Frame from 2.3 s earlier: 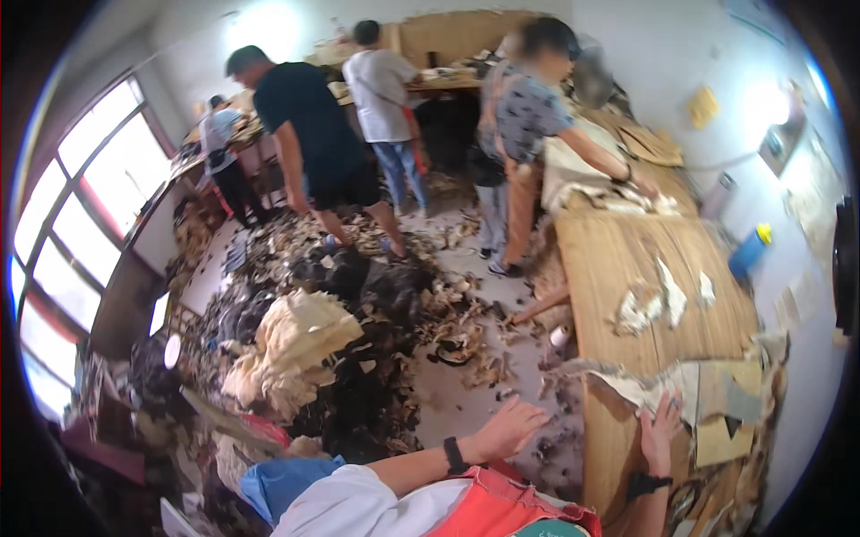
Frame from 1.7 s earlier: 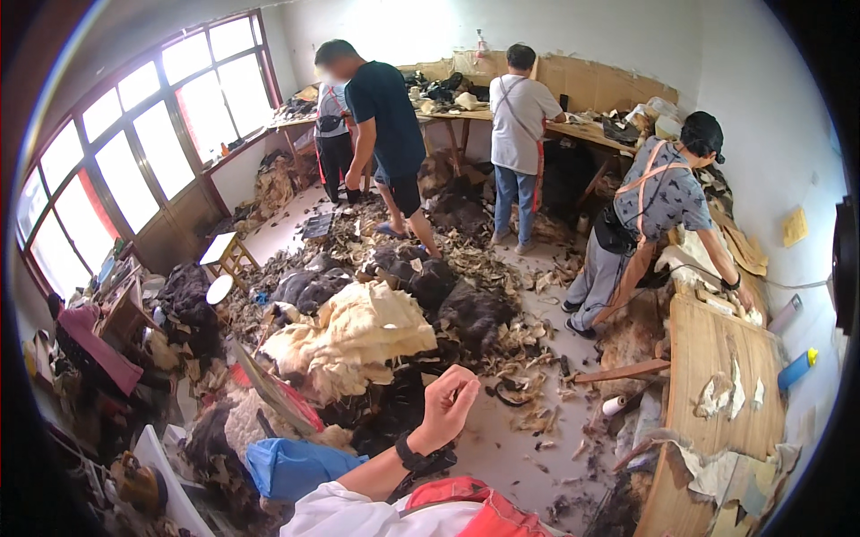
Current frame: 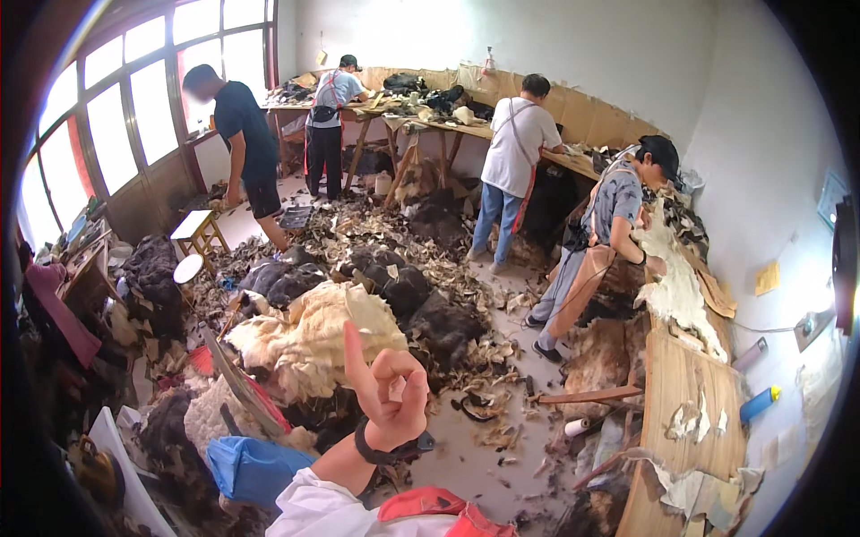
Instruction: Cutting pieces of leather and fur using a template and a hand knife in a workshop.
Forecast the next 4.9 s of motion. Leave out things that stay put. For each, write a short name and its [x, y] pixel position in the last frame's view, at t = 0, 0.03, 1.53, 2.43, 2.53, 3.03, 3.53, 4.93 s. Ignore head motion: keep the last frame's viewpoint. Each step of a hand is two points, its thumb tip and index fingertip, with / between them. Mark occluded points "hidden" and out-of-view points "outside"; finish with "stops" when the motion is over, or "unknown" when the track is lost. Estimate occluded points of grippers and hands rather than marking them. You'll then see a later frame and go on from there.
left hand: [419, 370]/[344, 323] [417, 373]/[342, 327] [415, 381]/[376, 342] [474, 415]/[479, 410] [483, 433]/[486, 430] [505, 495]/[486, 490] [515, 514]/[513, 510] outside

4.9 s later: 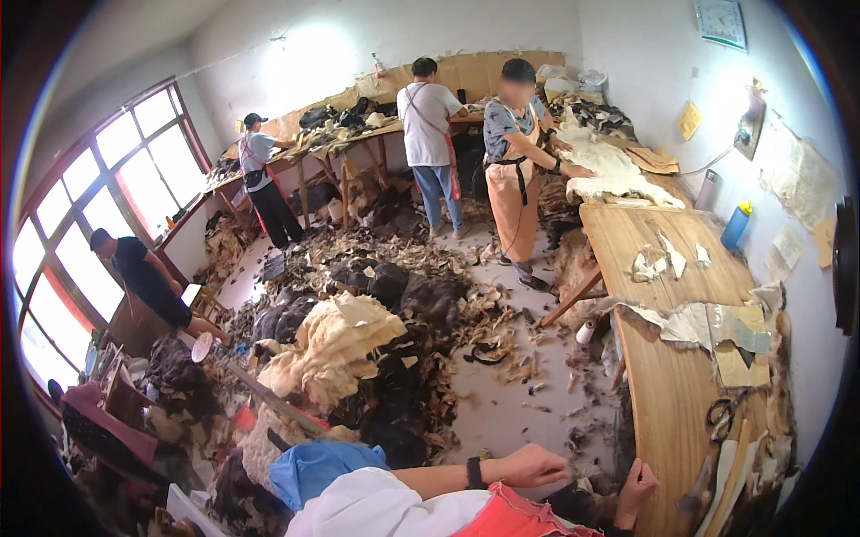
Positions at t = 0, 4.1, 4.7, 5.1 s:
sewing needle with pale thread: hidden hidden [564, 439] [549, 407]
left hand: [564, 475]/[551, 470] [570, 439]/[589, 425] [557, 443]/[569, 443] [521, 389]/[523, 393]
right hand: [642, 458]/[639, 477] outside [569, 442]/[572, 440] [601, 390]/[598, 396]

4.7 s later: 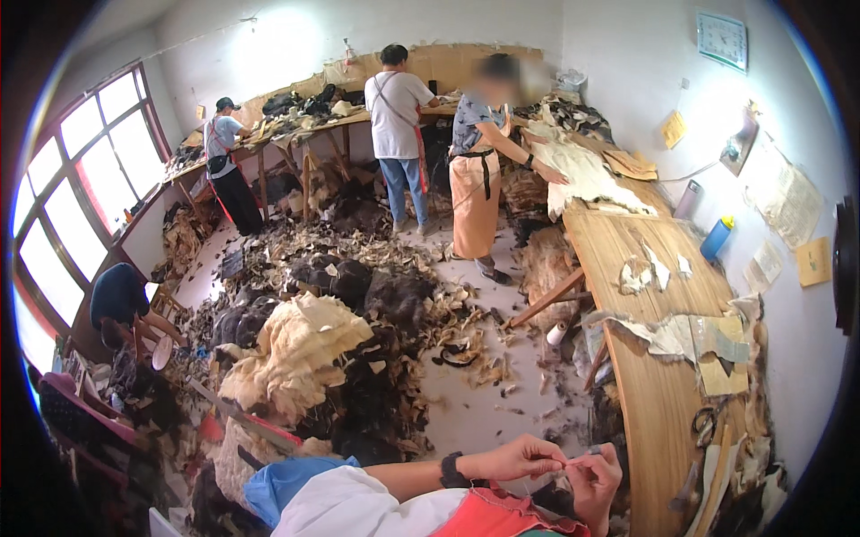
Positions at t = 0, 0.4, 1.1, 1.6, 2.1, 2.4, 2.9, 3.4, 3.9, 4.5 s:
long cream fur hide strip: [666, 336] [666, 336] [666, 336] [666, 336] [666, 336] [666, 336] [666, 336] [666, 336] [666, 336] [653, 352]
sewing needle with pale thread: [566, 465] [548, 433] [597, 432] [626, 443] [701, 452] [731, 453] [733, 439] [735, 425] [737, 411] [696, 378]
left hand: [559, 470]/[570, 467] [517, 415]/[517, 418] [415, 323]/[412, 325] [446, 328]/[443, 336] [363, 272]/[402, 259] [396, 265]/[435, 254] [444, 239]/[480, 230] [550, 284]/[552, 292] [634, 262]/[634, 265] [676, 352]/[683, 352]
right hand: [571, 467]/[574, 466] [602, 416]/[599, 421] [669, 446]/[666, 449] [704, 461]/[693, 464] [719, 485]/[712, 483] [737, 459]/[730, 459] [748, 463]/[743, 466] [719, 462]/[719, 454] [746, 412]/[739, 413] [693, 386]/[694, 392]

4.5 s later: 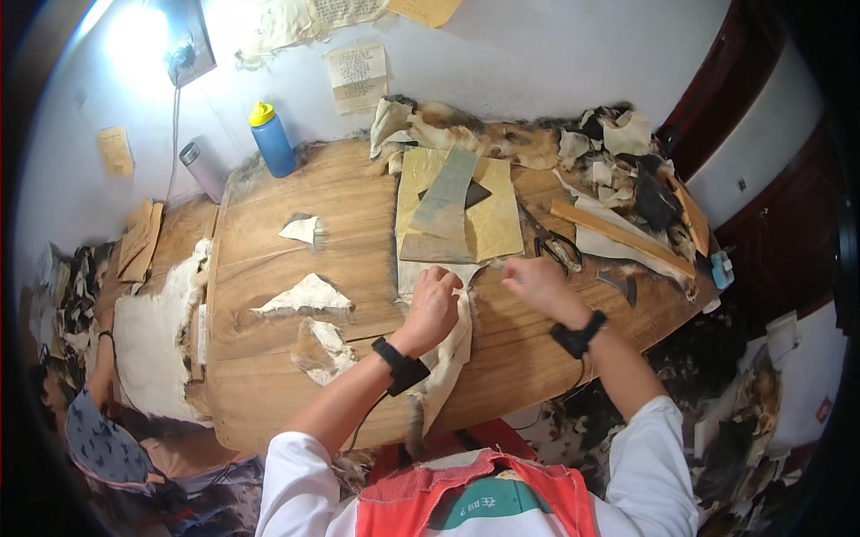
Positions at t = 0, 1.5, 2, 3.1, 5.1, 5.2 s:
long cream fur hide strip: [451, 342] [449, 326] stops
sewing needle with pale thread: [494, 267] [457, 297] [459, 293] [444, 286] [466, 299] [467, 301]
right hand: [509, 279]/[512, 274] [486, 218]/[484, 214] [458, 280]/[457, 277] [458, 296]/[457, 291] [476, 305]/[479, 300] [481, 307]/[484, 302]

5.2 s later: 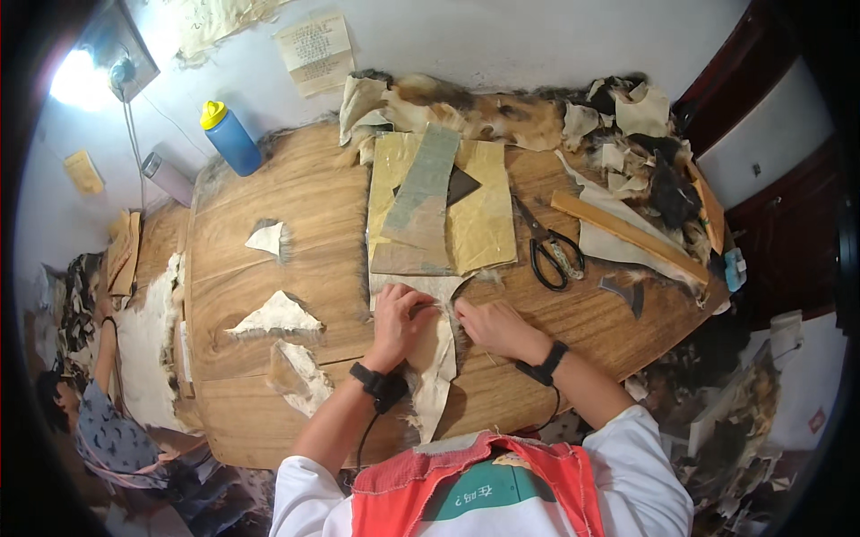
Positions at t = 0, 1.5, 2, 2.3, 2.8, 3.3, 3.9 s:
long cream fur hide strip: [430, 342] [432, 346] [434, 347] [433, 343] [430, 344] [436, 360] [434, 378]
sewing needle with pale thread: [450, 310] [450, 379] [441, 400] [430, 410] [449, 333] [433, 326] hidden
left hand: [431, 310]/[429, 301] [428, 310]/[427, 304] [425, 306]/[424, 289] [424, 309]/[426, 295] [428, 289]/[421, 293] [433, 334]/[438, 328] [428, 323]/[431, 317]
right hand: [466, 318]/[470, 311] [452, 394]/[459, 379] [453, 437]/[454, 433] [439, 442]/[444, 435] [449, 347]/[462, 347] [449, 319]/[449, 324] [439, 364]/[440, 365]

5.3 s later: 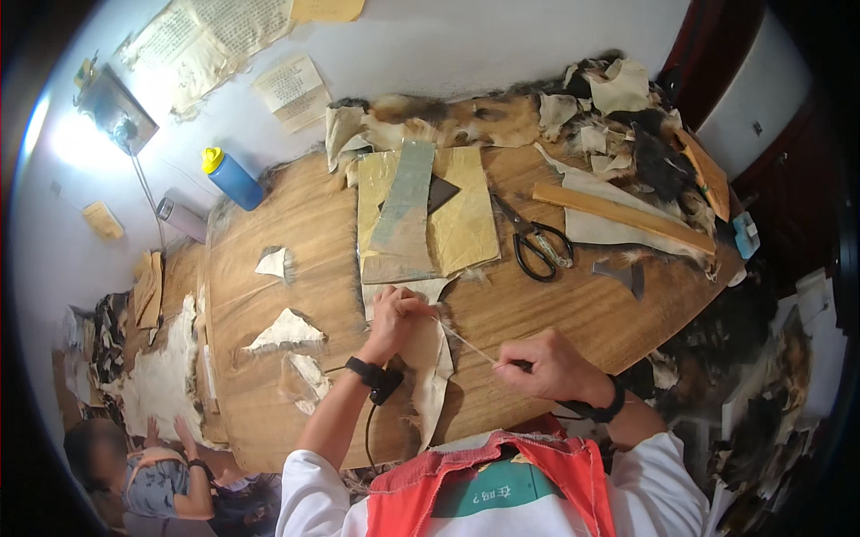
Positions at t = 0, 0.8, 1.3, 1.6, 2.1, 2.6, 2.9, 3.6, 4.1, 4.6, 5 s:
sewing needle with pale thread: [484, 356] [433, 308] [431, 288] [408, 298] [415, 313] [412, 314] [415, 313] [418, 311] [418, 311] [419, 309] [390, 309]
left hand: [424, 313]/[428, 311] [438, 376]/[406, 316] [369, 342]/[358, 322] [392, 329]/[390, 312] [408, 326]/[400, 326] [376, 325]/[372, 309] [390, 331]/[389, 309] [391, 327]/[389, 320] [390, 327]/[385, 309] [383, 320]/[387, 312] [387, 320]/[389, 313]
right hand: [498, 370]/[509, 370] [433, 317]/[441, 305] [431, 300]/[435, 280] [411, 307]/[412, 292] [418, 317]/[417, 300] [418, 320]/[418, 302] [419, 318]/[420, 301] [421, 310]/[425, 307] [421, 311]/[426, 307] [422, 311]/[427, 306] [395, 302]/[392, 299]

